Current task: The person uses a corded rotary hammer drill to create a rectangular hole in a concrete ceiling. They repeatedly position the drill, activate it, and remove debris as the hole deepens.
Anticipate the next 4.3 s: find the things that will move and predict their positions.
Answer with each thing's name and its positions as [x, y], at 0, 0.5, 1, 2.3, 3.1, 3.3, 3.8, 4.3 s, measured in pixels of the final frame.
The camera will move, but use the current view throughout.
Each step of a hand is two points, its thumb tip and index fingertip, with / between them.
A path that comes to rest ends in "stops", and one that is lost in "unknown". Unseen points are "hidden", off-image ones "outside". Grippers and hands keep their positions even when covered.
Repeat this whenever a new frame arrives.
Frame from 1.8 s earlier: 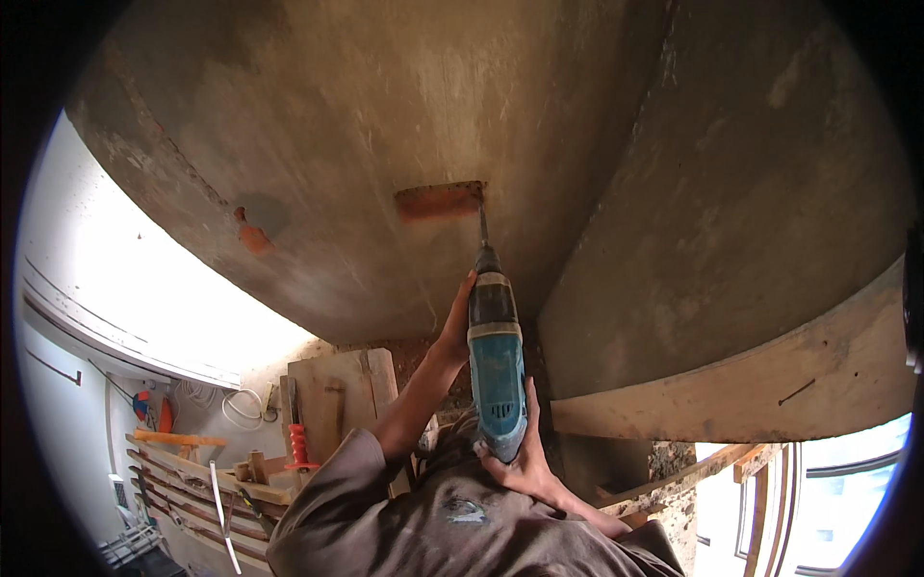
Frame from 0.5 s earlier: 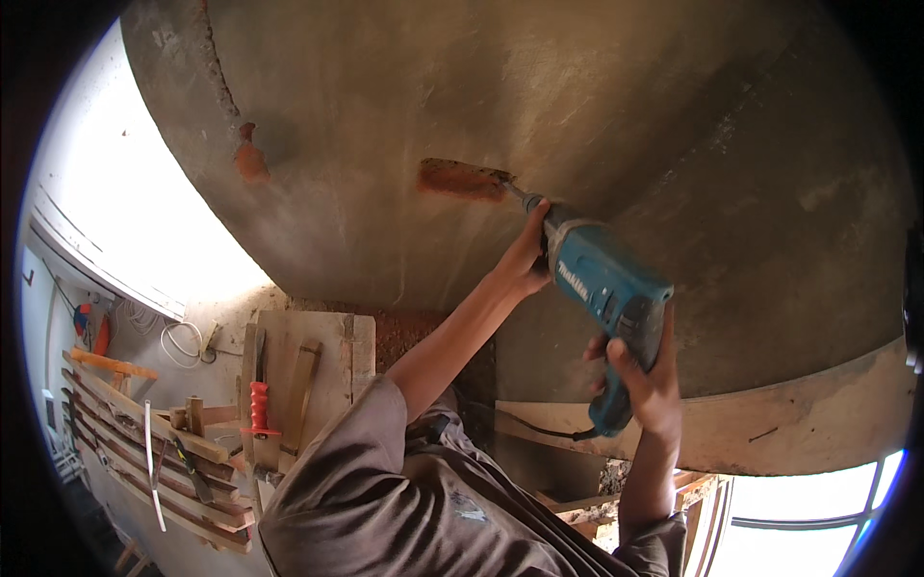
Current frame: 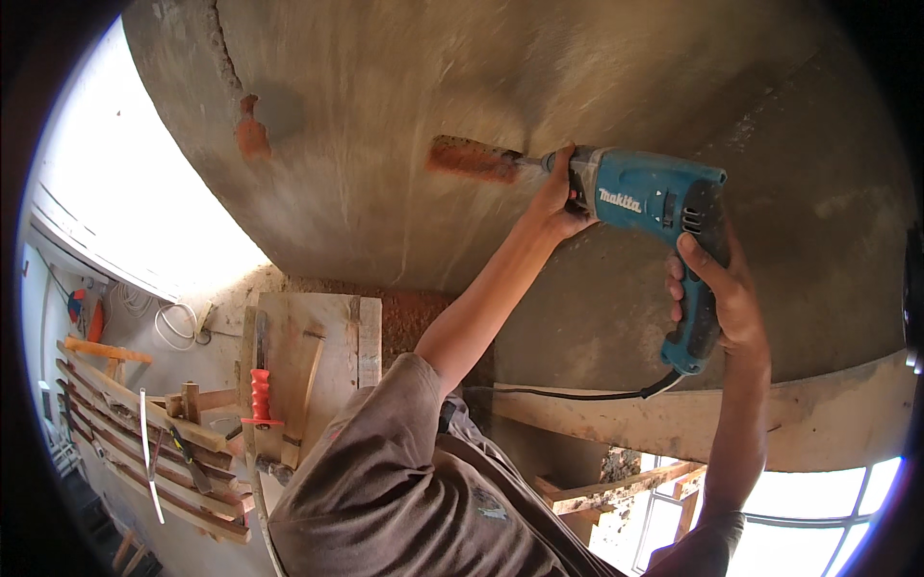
teal Makita rotary hammer drill: [637, 192] [644, 166] [597, 250] [526, 325] [516, 322] [506, 317] [495, 328] [479, 319]
left hand: [571, 140]/[602, 155] [570, 130]/[596, 142] [547, 184]/[578, 192] [502, 252]/[519, 267] [499, 247]/[521, 268] [489, 243]/[518, 269] [480, 255]/[511, 281] [464, 243]/[499, 274]
right hand: [685, 235]/[683, 217] [696, 193]/[693, 188] [613, 334]/[640, 278] [531, 416]/[558, 363] [506, 411]/[547, 362] [491, 405]/[536, 358] [477, 428]/[524, 376] [455, 411]/[504, 362]

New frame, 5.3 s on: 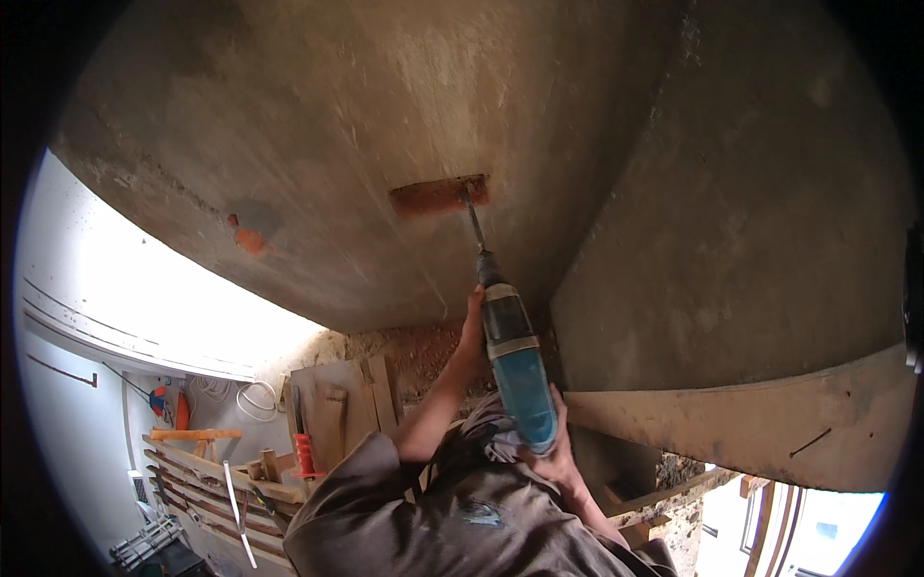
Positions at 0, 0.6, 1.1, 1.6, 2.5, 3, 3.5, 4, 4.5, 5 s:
teal Makita rotary hammer drill: [514, 355] [541, 374] [540, 349] [513, 355] [494, 354] [500, 355] [472, 354] [524, 366] [506, 366] [515, 378]
left hand: [476, 286]/[512, 295] [499, 314]/[508, 318] [506, 286]/[505, 291] [477, 288]/[502, 300] [461, 291]/[496, 302] [468, 290]/[497, 303] [427, 297]/[460, 301] [497, 297]/[527, 308] [451, 314]/[477, 315] [463, 333]/[487, 329]
right hand: [519, 447]/[548, 385] [552, 468]/[552, 438] [540, 432]/[542, 418] [513, 437]/[545, 391] [494, 448]/[526, 390] [504, 449]/[537, 391] [496, 442]/[517, 380] [521, 461]/[561, 408] [537, 448]/[545, 396] [557, 467]/[565, 399]

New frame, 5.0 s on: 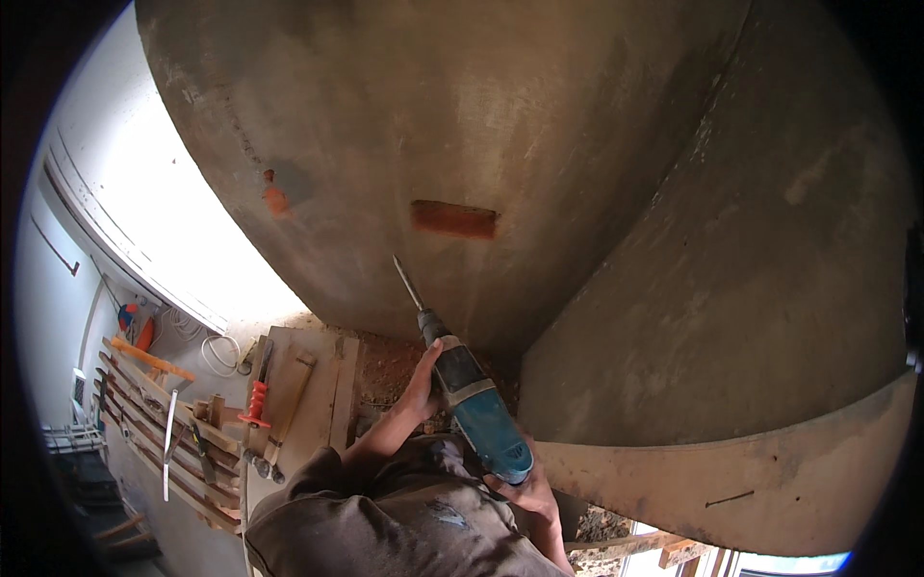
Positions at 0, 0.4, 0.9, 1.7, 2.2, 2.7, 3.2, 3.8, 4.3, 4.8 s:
teal Makita rotary hammer drill: [471, 392] [510, 395] [509, 465] [489, 394] [443, 377] [430, 342] [483, 395] [492, 387] [485, 361] [503, 394]
left hand: [437, 340]/[458, 346] [486, 341]/[504, 349] [483, 404]/[505, 411] [407, 347]/[458, 301] [374, 334]/[410, 296] [282, 318]/[377, 233] [458, 304]/[495, 323] [478, 305]/[504, 324] [469, 282]/[498, 301] [488, 309]/[517, 328]
right hand: [486, 481]/[509, 424] [518, 490]/[548, 438] [515, 557]/[548, 503] [526, 456]/[553, 425] [487, 435]/[509, 404] [536, 418]/[568, 369] [462, 505]/[531, 450] [467, 484]/[530, 440] [466, 469]/[519, 411] [481, 499]/[539, 449]

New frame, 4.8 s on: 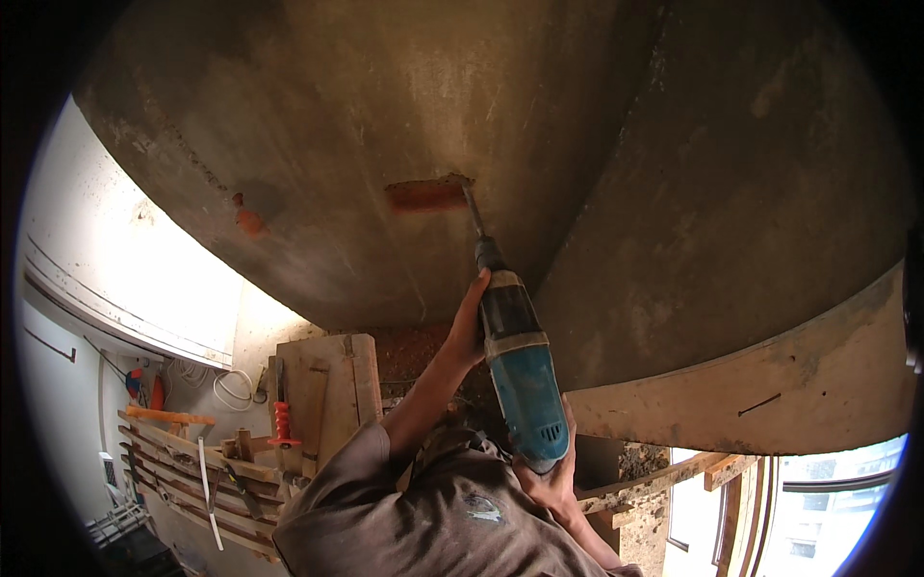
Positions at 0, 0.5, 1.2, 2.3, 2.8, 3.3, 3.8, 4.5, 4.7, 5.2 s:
teal Makita rotary hammer drill: [517, 349] [507, 308] [502, 356] [512, 351] [527, 334] [513, 347] [492, 338] [505, 349] [511, 334] [504, 335]
left hand: [484, 271]/[515, 283] [475, 236]/[503, 248] [466, 276]/[499, 289] [478, 270]/[509, 282] [484, 255]/[515, 265] [473, 264]/[506, 276] [455, 256]/[492, 268] [467, 265]/[502, 277] [472, 249]/[509, 261] [463, 256]/[500, 266]
right hand: [521, 457]/[564, 395] [517, 410]/[551, 351] [507, 465]/[554, 404] [512, 463]/[559, 401] [532, 449]/[573, 382] [523, 461]/[561, 392] [496, 451]/[544, 385] [509, 463]/[557, 397] [516, 451]/[561, 380] [515, 459]/[560, 384]

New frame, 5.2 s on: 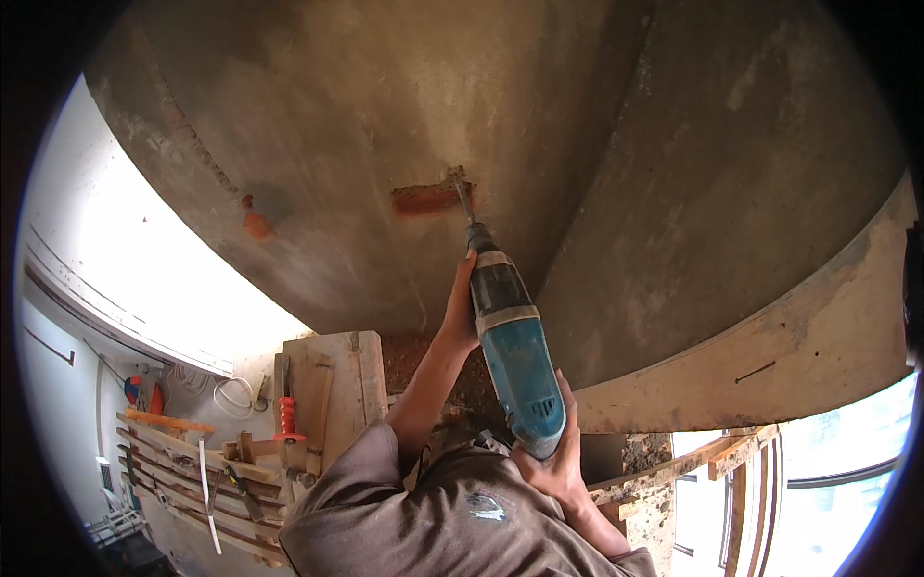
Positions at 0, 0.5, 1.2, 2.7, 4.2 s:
teal Makita rotary hammer drill: [508, 325] [493, 320] [515, 318] [476, 313] [506, 307]
left hand: [469, 253]/[503, 262] [457, 246]/[495, 257] [476, 245]/[512, 257] [441, 240]/[483, 256] [465, 231]/[500, 240]
right hand: [522, 444]/[563, 370] [501, 434]/[543, 362] [527, 438]/[566, 368] [484, 432]/[522, 356] [521, 439]/[561, 358]

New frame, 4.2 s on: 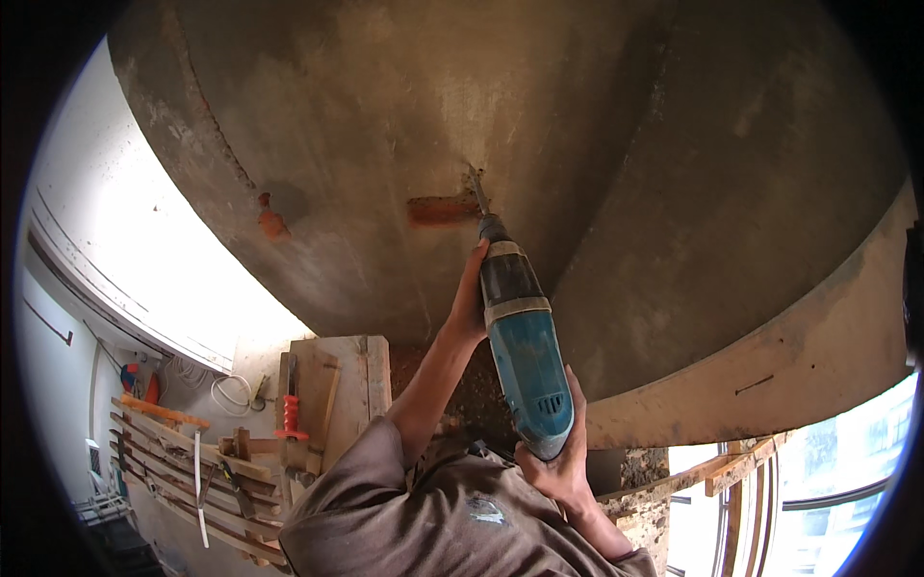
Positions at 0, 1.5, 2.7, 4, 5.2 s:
teal Makita rotary hammer drill: [518, 317] [552, 307] [527, 299] [505, 315] [509, 306]
left hand: [482, 243]/[515, 254] [510, 232]/[543, 245] [488, 229]/[523, 237] [463, 241]/[509, 257] [477, 248]/[506, 259]
right hand: [528, 445]/[570, 368] [571, 430]/[609, 352] [540, 424]/[579, 346] [511, 439]/[560, 359] [515, 408]/[564, 346]

